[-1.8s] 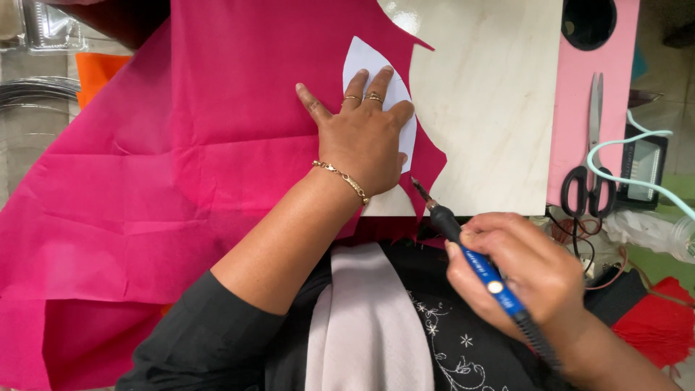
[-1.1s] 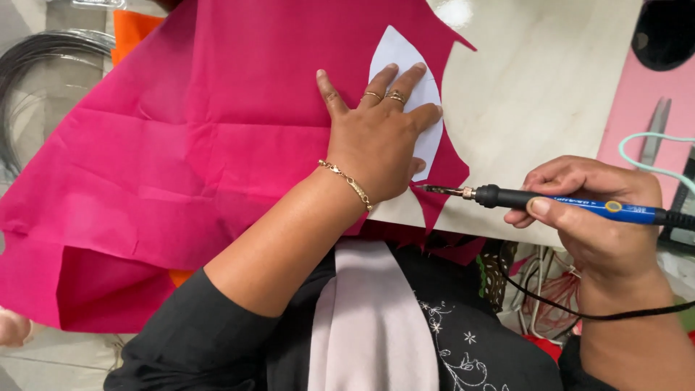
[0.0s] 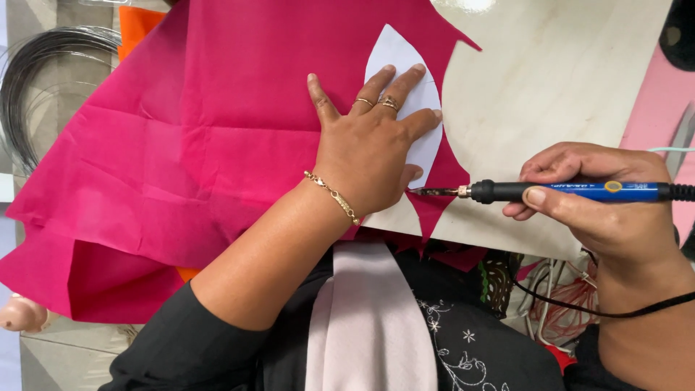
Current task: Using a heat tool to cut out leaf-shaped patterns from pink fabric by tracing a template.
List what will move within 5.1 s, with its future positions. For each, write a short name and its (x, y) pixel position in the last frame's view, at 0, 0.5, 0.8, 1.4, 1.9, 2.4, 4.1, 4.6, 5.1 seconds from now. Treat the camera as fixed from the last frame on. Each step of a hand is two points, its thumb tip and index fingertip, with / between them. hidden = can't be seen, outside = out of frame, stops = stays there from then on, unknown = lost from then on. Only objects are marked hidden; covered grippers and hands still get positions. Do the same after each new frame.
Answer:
blue and black soldering iron: (548, 192) (552, 189) (556, 187) (564, 189) (575, 196) (647, 195) outside outside outside
left hand: (411, 175)/(434, 122) (411, 179)/(434, 122) (410, 179)/(435, 122) (411, 180)/(434, 124) (410, 181)/(431, 125) (411, 174)/(426, 122) (482, 185)/(437, 105) (468, 187)/(421, 116) (473, 178)/(426, 109)
right hand: (524, 195)/(533, 191) (531, 191)/(543, 191) (537, 187)/(561, 192) (581, 236)/(555, 178) (570, 191)/(562, 209) (637, 198)/(661, 200) outside unknown

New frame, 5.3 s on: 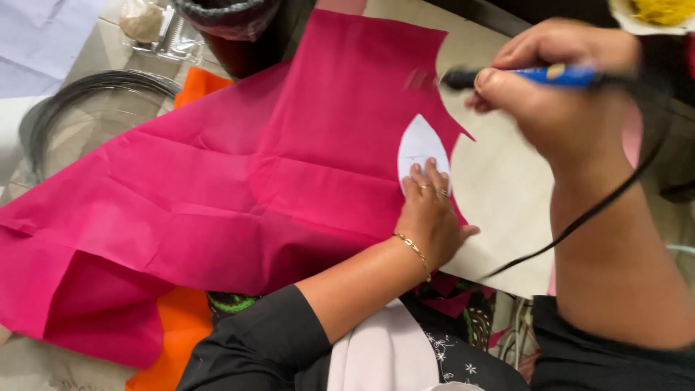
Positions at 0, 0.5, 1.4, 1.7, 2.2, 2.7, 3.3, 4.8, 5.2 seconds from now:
blue and black soldering iron: (516, 77) (471, 99) (455, 113) (456, 111) (460, 108) (459, 104) (457, 106) (464, 88) (468, 83)
left hand: (476, 228)/(443, 172) (479, 234)/(447, 174) (483, 235)/(444, 173) (482, 234)/(443, 175) (485, 228)/(441, 181) (486, 222)/(438, 177) (485, 223)/(440, 183) (485, 214)/(435, 167) (488, 215)/(437, 162)
right hand: (482, 77)/(496, 80) (450, 119)/(454, 116) (435, 126)/(440, 128) (437, 127)/(439, 125) (439, 129)/(441, 120) (439, 123)/(443, 118) (438, 122)/(440, 119) (436, 101)/(448, 105) (441, 96)/(447, 98)

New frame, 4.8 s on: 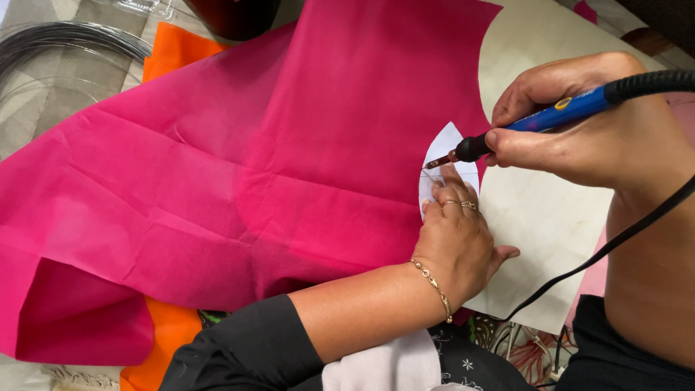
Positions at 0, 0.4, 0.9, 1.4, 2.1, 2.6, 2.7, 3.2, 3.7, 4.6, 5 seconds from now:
blue and black soldering iron: (530, 124) (537, 118) (544, 112) (550, 108) (555, 103) (559, 103) (559, 100) (565, 97) (569, 93) (576, 86) (582, 80)
left hand: (514, 247)/(461, 185) (517, 248)/(464, 181) (520, 249)/(467, 178) (526, 243)/(467, 172) (526, 236)/(470, 165) (527, 231)/(477, 159) (526, 230)/(478, 157) (525, 228)/(482, 156) (525, 224)/(486, 151) stops
right hand: (487, 135)/(504, 143) (494, 128)/(504, 133) (500, 121)/(513, 127) (506, 118)/(519, 125) (515, 111)/(523, 121) (519, 111)/(529, 120) (519, 111)/(529, 118) (523, 108)/(533, 110) (526, 106)/(537, 106) (535, 95)/(541, 94) (535, 87)/(545, 93)

